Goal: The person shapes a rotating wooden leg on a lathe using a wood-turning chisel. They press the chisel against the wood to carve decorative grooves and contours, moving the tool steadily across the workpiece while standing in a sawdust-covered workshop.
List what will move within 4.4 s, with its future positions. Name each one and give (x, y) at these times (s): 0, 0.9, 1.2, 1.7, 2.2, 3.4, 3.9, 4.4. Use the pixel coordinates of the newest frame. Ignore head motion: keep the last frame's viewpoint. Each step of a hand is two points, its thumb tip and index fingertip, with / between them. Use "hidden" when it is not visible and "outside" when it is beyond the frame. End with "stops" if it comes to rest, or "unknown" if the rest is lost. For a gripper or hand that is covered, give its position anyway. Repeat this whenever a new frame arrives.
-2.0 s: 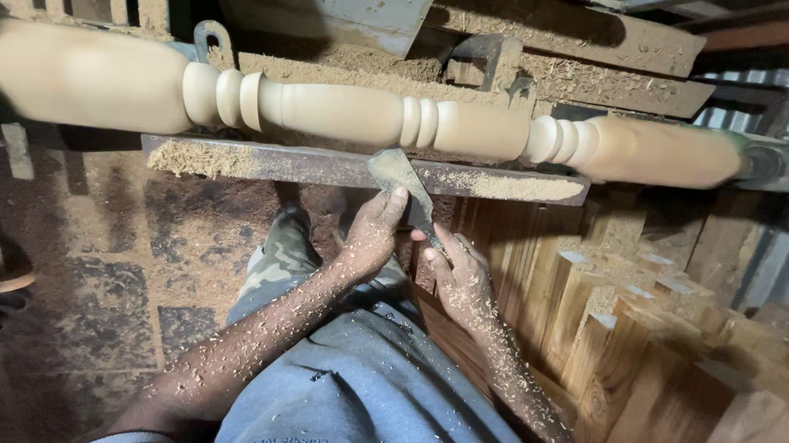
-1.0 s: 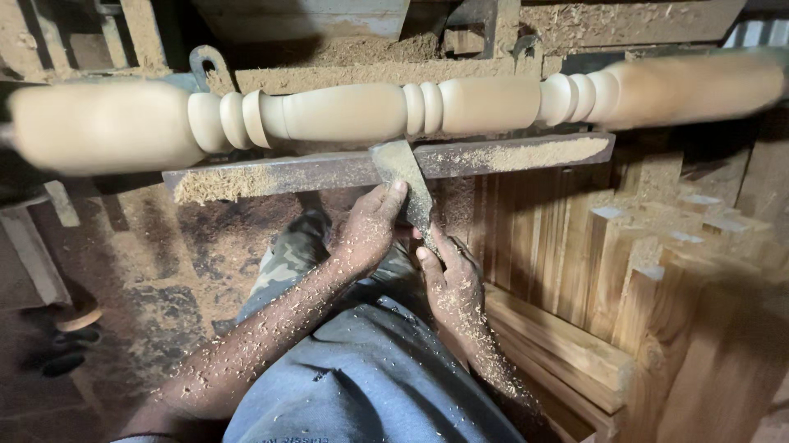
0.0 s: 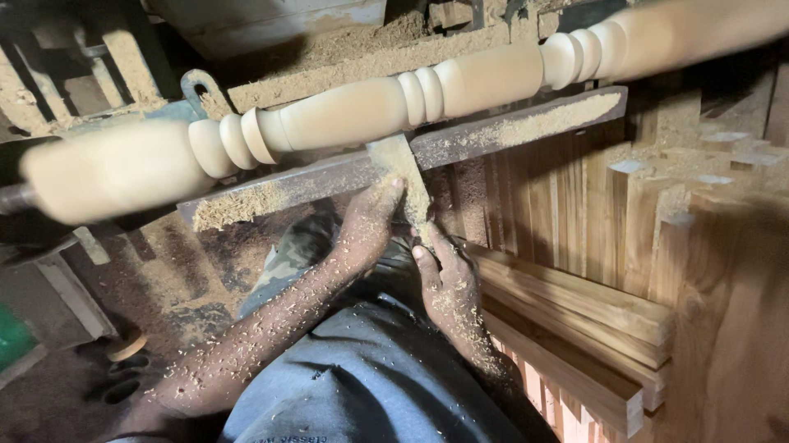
left hand: (397, 183)/(415, 193) (391, 182)/(407, 191) (391, 185)/(413, 190) (389, 186)/(404, 192) (395, 187)/(408, 189) (393, 187)/(405, 193) (392, 190)/(399, 197) (388, 198)/(398, 202)
right hand: (419, 246)/(427, 220) (412, 252)/(426, 230) (413, 249)/(426, 225) (418, 245)/(428, 218) (432, 242)/(432, 211) (427, 247)/(429, 217) (420, 253)/(426, 225) (409, 261)/(418, 234)

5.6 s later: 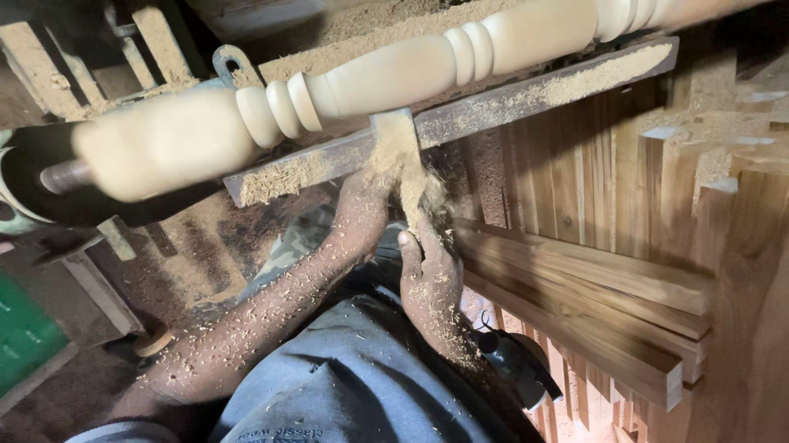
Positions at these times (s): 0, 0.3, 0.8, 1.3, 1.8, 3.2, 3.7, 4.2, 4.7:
flat metal wood-turning chisel: (411, 178) (394, 184) (375, 188) (366, 190) (365, 203) (581, 106) (590, 102) (582, 108) (585, 102)
left hand: (389, 172)/(398, 184) (371, 177)/(382, 188) (356, 182)/(366, 194) (347, 186)/(357, 198) (343, 190)/(365, 204) (562, 93)/(580, 103) (576, 81)/(602, 102) (561, 91)/(587, 100) (568, 85)/(585, 99)
right hand: (405, 234)/(414, 209) (386, 241)/(401, 215) (363, 246)/(382, 220) (352, 246)/(372, 220) (361, 259)/(382, 229) (605, 152)/(604, 110) (609, 155)/(606, 105) (597, 156)/(604, 110) (607, 145)/(611, 105)

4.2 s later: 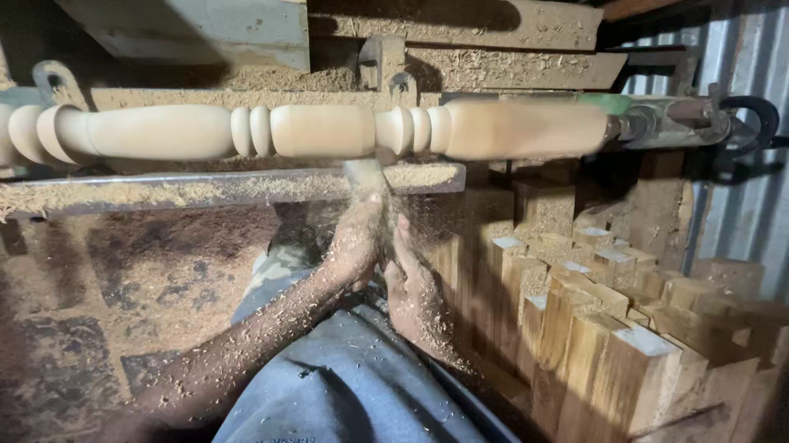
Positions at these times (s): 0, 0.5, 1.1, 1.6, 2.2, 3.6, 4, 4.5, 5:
flat metal wood-turning chisel: (385, 215) (384, 212) (392, 208) (379, 214) (361, 219) (373, 214) (378, 210) (380, 211) (370, 213)
left hand: (372, 196)/(395, 209) (374, 193)/(392, 208) (380, 190)/(405, 213) (367, 201)/(391, 225) (352, 200)/(375, 226) (363, 195)/(381, 205) (364, 191)/(389, 208) (372, 196)/(385, 205) (361, 196)/(383, 218)
right hand: (390, 262)/(398, 222) (394, 256)/(397, 221) (402, 258)/(408, 218) (390, 263)/(395, 217) (370, 272)/(371, 234) (381, 270)/(389, 235) (385, 267)/(398, 232) (388, 267)/(397, 226) (379, 271)/(387, 231)

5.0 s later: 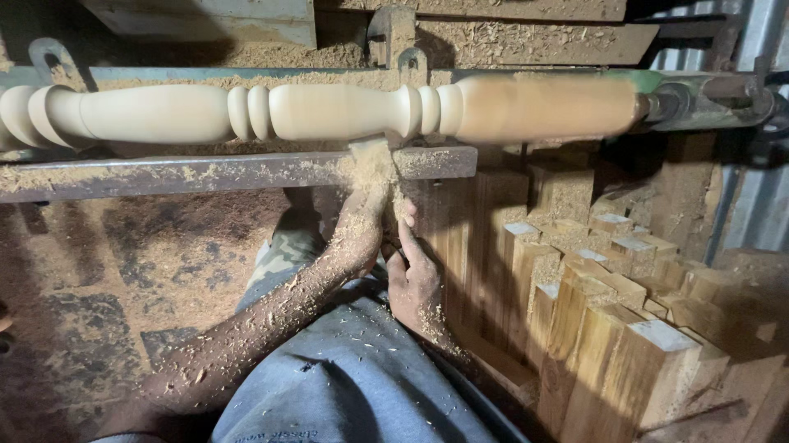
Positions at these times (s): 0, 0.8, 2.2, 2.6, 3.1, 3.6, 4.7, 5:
flat metal wood-turning chisel: (388, 201) (361, 208) (340, 209) (346, 207) (366, 201) (379, 194) (361, 200) (344, 207)
left hand: (380, 183)/(402, 205) (351, 192)/(374, 216) (325, 191)/(344, 209) (332, 189)/(352, 209) (354, 189)/(371, 200) (366, 182)/(384, 197) (348, 186)/(366, 205) (330, 192)/(348, 211)
right hand: (397, 261)/(406, 219) (365, 264)/(373, 223) (332, 271)/(351, 230) (342, 270)/(358, 224) (365, 262)/(376, 219) (381, 255)/(389, 214) (360, 262)/(370, 214) (342, 271)/(357, 226)

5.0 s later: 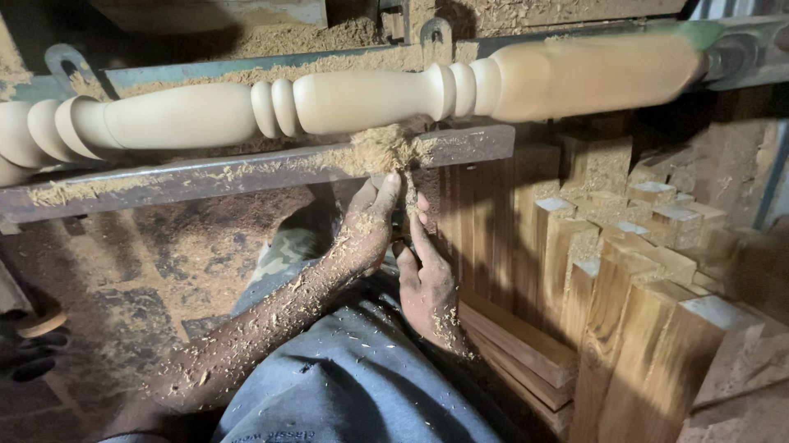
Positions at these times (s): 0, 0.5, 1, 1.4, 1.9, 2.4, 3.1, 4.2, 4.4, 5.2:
flat metal wood-turning chisel: (406, 190) (385, 202) (408, 224) (334, 214) (339, 206) (335, 205) (331, 206) (336, 206) stops
left hand: (393, 175)/(410, 193) (369, 185)/(389, 203) (340, 258)/(346, 232) (317, 226)/(344, 219) (328, 198)/(351, 215) (317, 193)/(342, 211) (316, 198)/(338, 220) (319, 197)/(342, 220) (320, 197)/(344, 221) (322, 195)/(348, 217)
right hand: (406, 254)/(419, 209) (383, 264)/(398, 220) (404, 270)/(428, 246) (334, 273)/(354, 230) (328, 271)/(351, 229) (315, 270)/(342, 230) (307, 276)/(336, 230) (306, 271)/(335, 232) (308, 275)/(337, 231) (326, 277)/(348, 230)

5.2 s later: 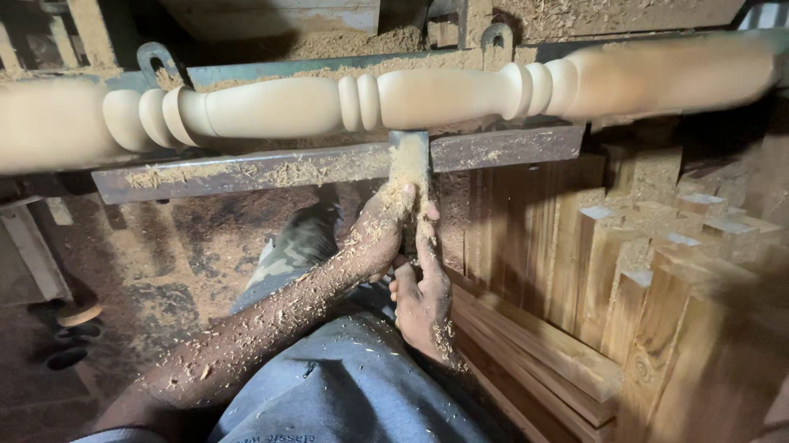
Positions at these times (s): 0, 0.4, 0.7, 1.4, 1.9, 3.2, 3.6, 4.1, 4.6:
flat metal wood-turning chisel: (417, 193) (429, 191) (437, 187) (455, 184) (464, 183) (439, 190) (423, 196) stops
left hand: (407, 187)/(428, 209) (417, 183)/(438, 206) (428, 181)/(448, 203) (451, 183)/(466, 196) (461, 176)/(480, 195) (431, 188)/(450, 204) (421, 187)/(439, 209) (412, 190)/(429, 212) (406, 192)/(424, 208)
right hand: (401, 269)/(422, 223) (417, 265)/(435, 217) (429, 263)/(445, 217) (452, 257)/(465, 214) (463, 257)/(476, 208) (432, 261)/(448, 214) (412, 265)/(433, 220) (401, 266)/(425, 223) (396, 266)/(424, 226)

